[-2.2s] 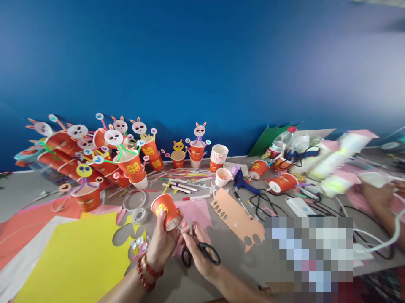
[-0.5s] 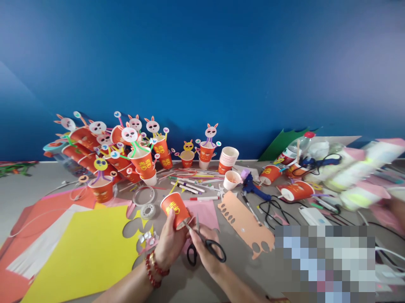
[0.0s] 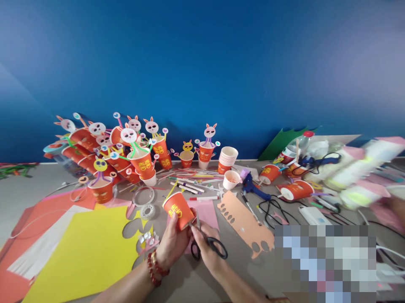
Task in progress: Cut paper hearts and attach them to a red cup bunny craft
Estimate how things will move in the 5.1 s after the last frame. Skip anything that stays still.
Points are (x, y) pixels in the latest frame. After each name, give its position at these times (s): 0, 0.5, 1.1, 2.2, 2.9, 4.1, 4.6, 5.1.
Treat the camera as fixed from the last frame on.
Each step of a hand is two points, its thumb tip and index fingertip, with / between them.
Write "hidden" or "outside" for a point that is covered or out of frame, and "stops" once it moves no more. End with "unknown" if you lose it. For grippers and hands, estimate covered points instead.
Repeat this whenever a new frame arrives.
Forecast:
left hand: (180, 211)/(195, 212) (183, 212)/(186, 210) (185, 215)/(190, 215) (186, 216)/(192, 217) (183, 213)/(189, 209) stops

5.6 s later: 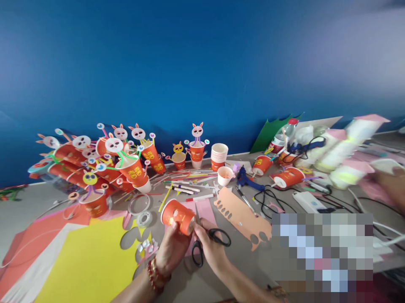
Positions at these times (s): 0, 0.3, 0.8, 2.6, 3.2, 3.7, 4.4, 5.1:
black-handled scissors: (206, 239) (207, 238) (206, 246) hidden (231, 249) (235, 246) stops
left hand: (177, 220)/(183, 215) (179, 219)/(186, 214) (181, 219)/(184, 214) (171, 211)/(177, 208) (172, 211)/(178, 210) (173, 215)/(180, 217) (172, 216)/(177, 214) (172, 217)/(176, 215)

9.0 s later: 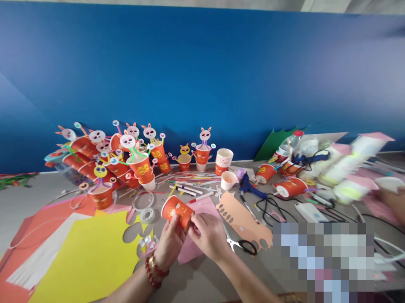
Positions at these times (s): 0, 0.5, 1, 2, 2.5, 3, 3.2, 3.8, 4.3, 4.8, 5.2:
red paper cup with gold characters: (178, 212) (178, 212) (178, 212) (178, 213) (181, 216) (185, 221) (181, 214) stops
left hand: (177, 213)/(181, 212) (177, 213)/(181, 211) (177, 213)/(184, 214) (179, 218)/(182, 215) (188, 228)/(183, 220) (193, 235)/(190, 219) (183, 221)/(188, 212) (178, 213)/(185, 212) (181, 217)/(184, 210) (181, 218)/(185, 215) (184, 219)/(187, 220)
right hand: (195, 223)/(192, 226) (195, 222)/(192, 227) (194, 222)/(194, 224) (193, 224)/(194, 226) (193, 217)/(198, 223) (194, 218)/(199, 224) (196, 222)/(200, 225) (196, 222)/(193, 223) (196, 220)/(195, 223) (196, 222)/(198, 226) (196, 221)/(199, 225)

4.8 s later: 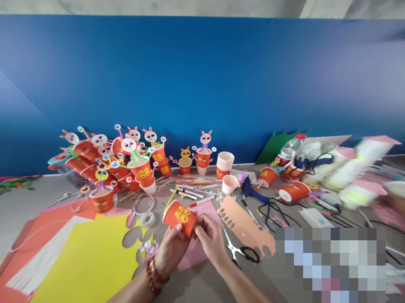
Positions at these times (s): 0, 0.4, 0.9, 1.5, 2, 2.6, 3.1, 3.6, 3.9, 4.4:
red paper cup with gold characters: (180, 218) (180, 219) (181, 219) (179, 218) (182, 219) (184, 222) (180, 215) (180, 216) (181, 218) (183, 226)
left hand: (181, 223)/(185, 220) (183, 224)/(187, 225) (181, 223)/(186, 217) (182, 223)/(183, 216) (185, 227)/(186, 218) (187, 231)/(188, 217) (178, 218)/(188, 215) (181, 222)/(186, 216) (184, 226)/(185, 221) (192, 239)/(189, 230)

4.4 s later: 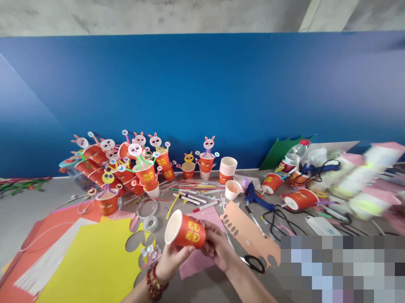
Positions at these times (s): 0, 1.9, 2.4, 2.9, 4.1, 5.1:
red paper cup with gold characters: (186, 231) (198, 246) (199, 241) (203, 235) (205, 236) (196, 220)
left hand: (195, 244)/(191, 236) (203, 261)/(199, 230) (201, 257)/(197, 225) (193, 252)/(188, 219) (200, 248)/(221, 240) (186, 217)/(189, 205)
right hand: (199, 229)/(203, 233) (269, 235)/(269, 251) (202, 250)/(194, 217) (204, 237)/(200, 217) (203, 241)/(201, 219) (206, 238)/(205, 216)

